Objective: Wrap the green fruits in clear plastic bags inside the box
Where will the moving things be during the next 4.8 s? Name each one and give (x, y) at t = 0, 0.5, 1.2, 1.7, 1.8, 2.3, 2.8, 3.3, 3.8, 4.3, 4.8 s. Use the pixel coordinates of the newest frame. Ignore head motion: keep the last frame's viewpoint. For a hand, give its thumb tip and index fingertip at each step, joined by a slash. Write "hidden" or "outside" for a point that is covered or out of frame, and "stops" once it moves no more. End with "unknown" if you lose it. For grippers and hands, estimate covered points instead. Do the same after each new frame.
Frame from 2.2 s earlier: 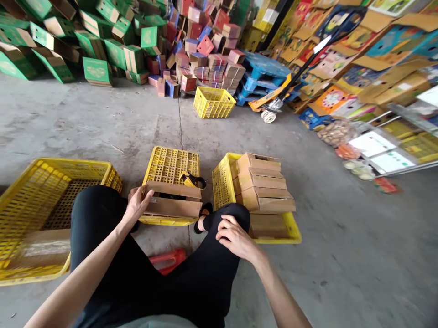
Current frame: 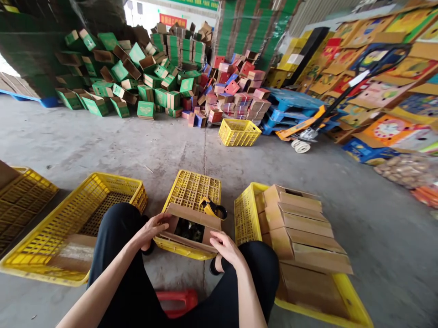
left hand: (170, 223)/(171, 215) (169, 250)/(173, 220) (171, 254)/(174, 220) (172, 253)/(175, 220) (172, 252)/(175, 220) (181, 242)/(189, 227) (175, 223)/(176, 222) (175, 215)/(177, 197) (173, 215)/(176, 198) (172, 216)/(175, 201) (172, 217)/(175, 202)
right hand: (210, 237)/(207, 234) (203, 259)/(206, 231) (204, 235)/(209, 214) (207, 222)/(209, 206) (207, 221)/(208, 205) (205, 229)/(205, 210) (207, 229)/(205, 208) (208, 228)/(207, 207) (229, 229)/(226, 212) (219, 233)/(226, 222) (208, 239)/(221, 221)

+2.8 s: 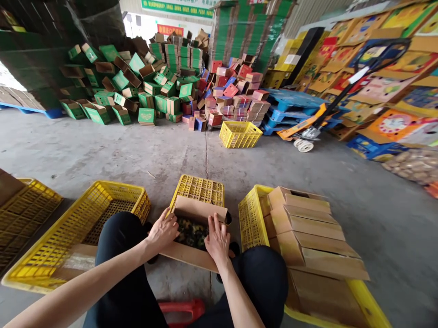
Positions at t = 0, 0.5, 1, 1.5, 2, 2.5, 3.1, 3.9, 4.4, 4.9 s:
left hand: (179, 231)/(179, 229) (178, 222)/(179, 204) (176, 222)/(178, 205) (175, 223)/(177, 208) (175, 224)/(178, 209) (176, 226)/(177, 207) (177, 252)/(183, 213) (177, 250)/(182, 216) (184, 232)/(183, 220) (180, 229)/(184, 221)
right hand: (211, 237)/(209, 214) (213, 235)/(211, 213) (234, 236)/(231, 217) (224, 240)/(230, 228) (213, 247)/(226, 227) (213, 246)/(225, 224) (204, 256)/(212, 215) (206, 245)/(212, 216) (202, 248)/(201, 225) (203, 236)/(200, 231)

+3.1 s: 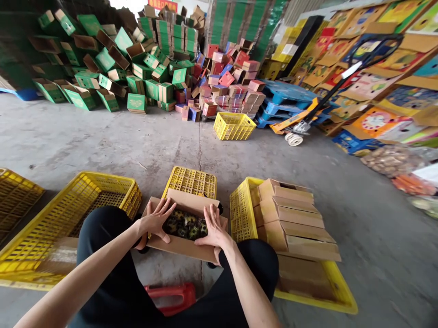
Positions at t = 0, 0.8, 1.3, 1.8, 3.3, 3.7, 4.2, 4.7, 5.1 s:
left hand: (169, 242)/(176, 204) (170, 240)/(175, 207) (177, 222)/(176, 210) (173, 220)/(177, 212) (174, 232)/(179, 229) (174, 224)/(178, 223) (178, 233)/(183, 229) (173, 222)/(179, 221) (167, 226)/(177, 216)
right hand: (197, 245)/(205, 206) (199, 234)/(204, 207) (195, 237)/(194, 215) (195, 226)/(192, 221) (188, 229)/(186, 218) (200, 216)/(191, 212) (193, 228)/(194, 222) (194, 240)/(195, 224) (202, 231)/(199, 231)

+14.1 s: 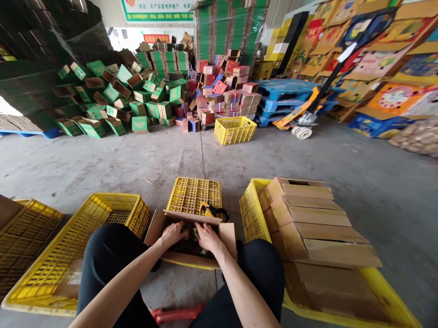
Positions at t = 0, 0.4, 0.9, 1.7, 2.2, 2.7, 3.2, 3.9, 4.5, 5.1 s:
left hand: (183, 233)/(184, 227) (181, 224)/(186, 222) (169, 245)/(175, 243) (181, 244)/(184, 243) (179, 227)/(183, 230) unknown
right hand: (200, 238)/(195, 225) (201, 240)/(198, 237) (202, 235)/(199, 229) (205, 242)/(204, 246) (203, 245)/(194, 244) (195, 245)/(194, 233) (206, 239)/(201, 239) (210, 248)/(203, 237) (208, 238)/(202, 236) (203, 229)/(203, 226)

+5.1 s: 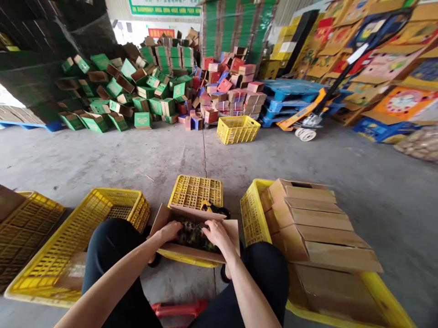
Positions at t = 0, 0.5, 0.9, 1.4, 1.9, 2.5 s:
left hand: (178, 239)/(181, 235) (179, 217)/(182, 210) (180, 217)/(183, 211) (179, 209)/(187, 211) (178, 216)/(183, 216) (182, 224)/(186, 208)
right hand: (205, 228)/(204, 224) (192, 231)/(189, 212) (190, 225)/(190, 211) (193, 218)/(195, 220) (197, 224)/(200, 210) (197, 218)/(195, 218)

